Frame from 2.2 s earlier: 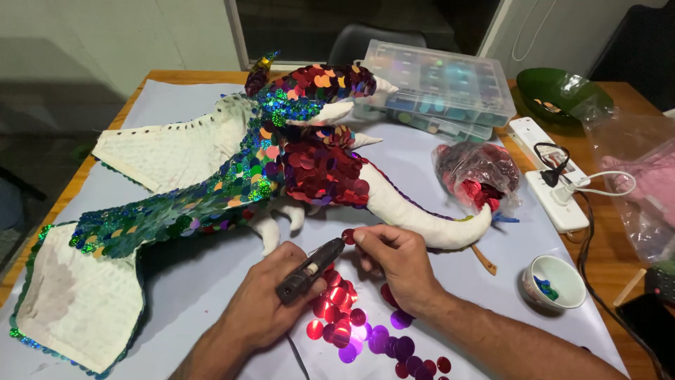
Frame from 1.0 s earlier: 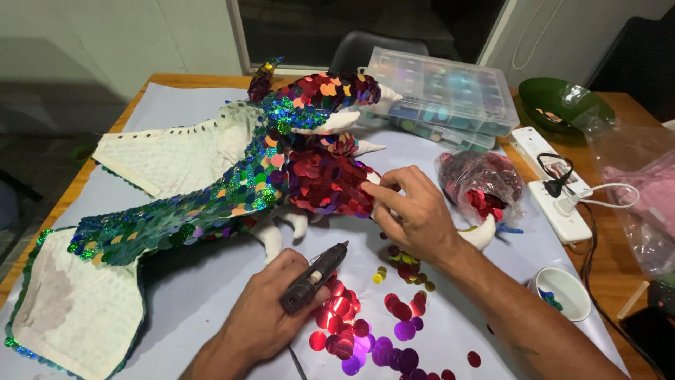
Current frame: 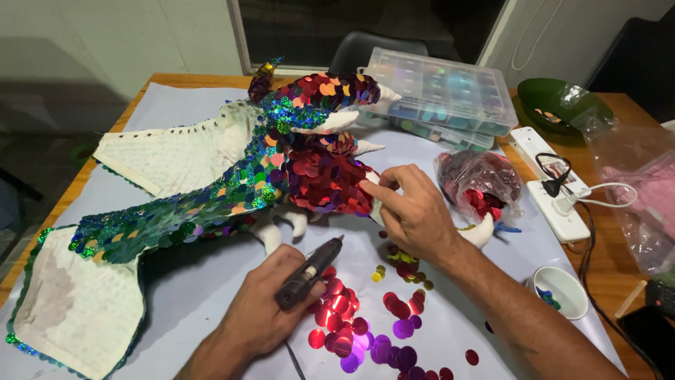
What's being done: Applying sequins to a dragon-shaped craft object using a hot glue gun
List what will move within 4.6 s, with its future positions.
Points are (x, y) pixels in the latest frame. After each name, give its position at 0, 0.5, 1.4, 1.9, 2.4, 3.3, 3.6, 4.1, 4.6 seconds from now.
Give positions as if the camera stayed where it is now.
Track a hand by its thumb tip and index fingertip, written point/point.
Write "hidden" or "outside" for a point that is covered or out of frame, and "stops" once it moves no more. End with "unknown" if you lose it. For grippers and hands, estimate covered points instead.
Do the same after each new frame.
black hot glue gun: (308, 273) (284, 265) (302, 279) (314, 278) (313, 277) (317, 278) stops
left hand: (322, 288)/(314, 282) (301, 280)/(295, 265) (314, 295)/(316, 283) (327, 291)/(322, 285) (324, 288)/(324, 282) (328, 290)/(322, 285) (329, 291)/(318, 290) (331, 290)/(314, 294) (332, 293)/(311, 295)
right hand: (390, 196)/(361, 181) (330, 275)/(323, 274) (351, 257)/(345, 252) (359, 241)/(350, 246) (360, 244)/(347, 248) (358, 246)/(353, 249) (358, 246)/(355, 250) stops

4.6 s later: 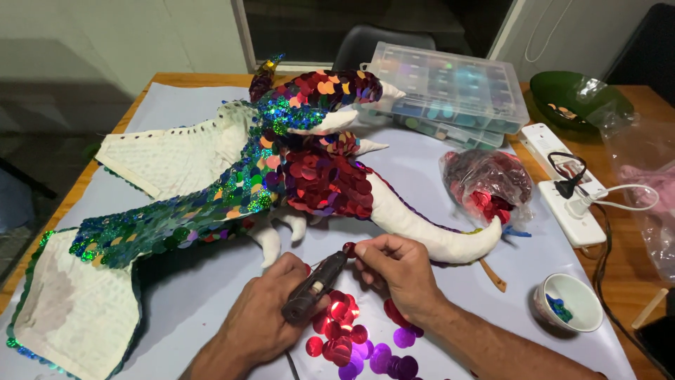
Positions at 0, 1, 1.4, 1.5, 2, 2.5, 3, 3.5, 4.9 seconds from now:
black hot glue gun: (315, 286) (308, 283) (310, 279) (310, 277) (313, 273) (312, 269) (292, 275) (288, 271) (295, 276)
red round sequin: (349, 249) (369, 170) (368, 167) (367, 167) (365, 168) (363, 169) (364, 172) hidden hidden
left hand: (328, 299)/(307, 301) (323, 298)/(314, 279) (316, 294)/(311, 289) (322, 288)/(313, 286) (306, 272)/(306, 286) (314, 270)/(311, 289) (308, 283)/(302, 275) (301, 283)/(299, 273) (308, 290)/(311, 276)
right hand: (358, 247)/(358, 255) (377, 174)/(377, 170) (371, 173)/(369, 166) (370, 175)/(368, 164) (391, 176)/(365, 167) (391, 179)/(363, 172) (394, 183)/(364, 172) (374, 321)/(370, 324) (377, 336)/(380, 334)

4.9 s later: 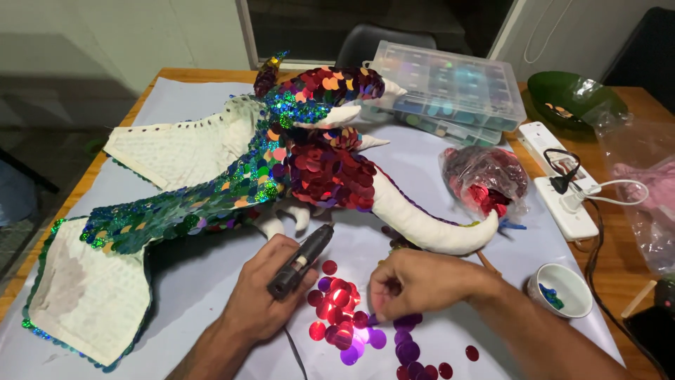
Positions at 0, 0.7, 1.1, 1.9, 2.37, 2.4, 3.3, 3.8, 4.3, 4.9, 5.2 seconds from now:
black hot glue gun: (301, 261) (301, 263) (300, 263) (285, 253) (315, 270) (315, 271) (316, 274) (312, 271) (315, 274) stops
purple round sequin: (373, 319) (356, 270) (359, 242) (328, 267) (354, 230) (354, 231) (351, 231) (351, 236) (353, 232) stops
left hand: (313, 274)/(316, 262) (314, 276)/(313, 268) (315, 274)/(314, 265) (322, 269)/(318, 262) (331, 288)/(326, 269) (332, 289)/(328, 269) (334, 289)/(319, 286) (330, 285)/(324, 279) (333, 288)/(321, 283) stops
right hand: (378, 319)/(381, 318) (358, 265)/(353, 272) (368, 251)/(357, 236) (336, 269)/(334, 271) (363, 231)/(358, 232) (362, 231)/(357, 233) (361, 234)/(353, 232) (359, 237)/(352, 238) (363, 234)/(356, 236) stops

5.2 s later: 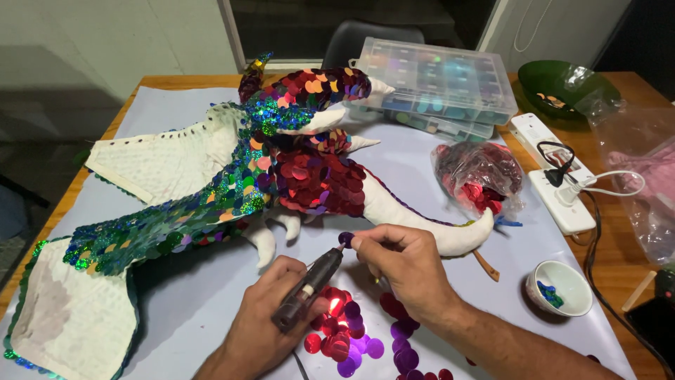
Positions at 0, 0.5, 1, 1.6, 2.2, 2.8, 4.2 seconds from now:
black hot glue gun: (308, 288) (306, 284) (304, 283) (302, 280) (298, 275) (295, 277) (283, 270)
purple round sequin: (346, 240) (369, 193) (371, 168) (372, 164) (363, 172) hidden hidden
left hand: (325, 303)/(312, 299) (324, 299)/(315, 290) (324, 298)/(317, 283) (321, 296)/(311, 281) (315, 290)/(306, 281) (310, 291)/(306, 281) (323, 284)/(317, 277)
right hand: (355, 241)/(350, 245) (374, 199)/(370, 197) (376, 170)/(372, 165) (399, 176)/(373, 165) (390, 182)/(364, 170) (404, 335)/(418, 307) (331, 284)/(326, 286)

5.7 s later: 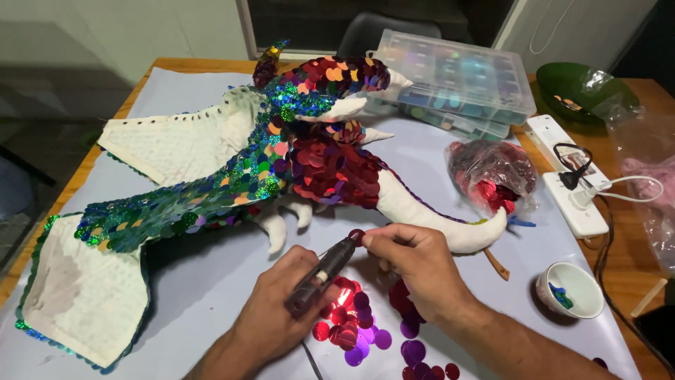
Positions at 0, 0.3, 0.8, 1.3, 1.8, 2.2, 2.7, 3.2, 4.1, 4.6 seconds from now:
black hot glue gun: (321, 275) (321, 277) (319, 275) (320, 278) (318, 278) (319, 279) (319, 276) (314, 279) (293, 278) (315, 316)
left hand: (337, 289)/(327, 284) (336, 289)/(326, 286) (335, 291)/(324, 281) (338, 294)/(330, 288) (334, 294)/(327, 290) (336, 293)/(327, 291) (336, 294)/(331, 279) (282, 337)/(330, 297) (315, 306)/(314, 276) (333, 371)/(335, 312)
right hand: (366, 240)/(360, 241) (367, 239)/(361, 240) (372, 238)/(366, 238) (370, 240)/(363, 242) (369, 240)/(362, 243) (369, 240)/(364, 243) (370, 242)/(363, 245) (370, 244)/(363, 245) (658, 291)/outside (634, 276)/(660, 290)

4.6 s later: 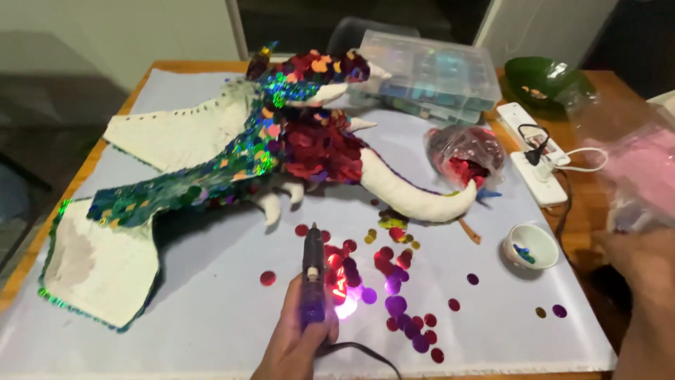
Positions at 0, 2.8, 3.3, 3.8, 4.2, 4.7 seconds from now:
black hot glue gun: (313, 274) (351, 309) (353, 310) (310, 293) (260, 278) (241, 284)
translucent glue stick: hidden hidden hidden (294, 355) (193, 337) (172, 337)
left hand: (330, 317)/(331, 272) (350, 337)/(344, 300) (386, 356)/(356, 316) (326, 314)/(323, 306) (273, 307)/(285, 301) (246, 312)/(273, 296)

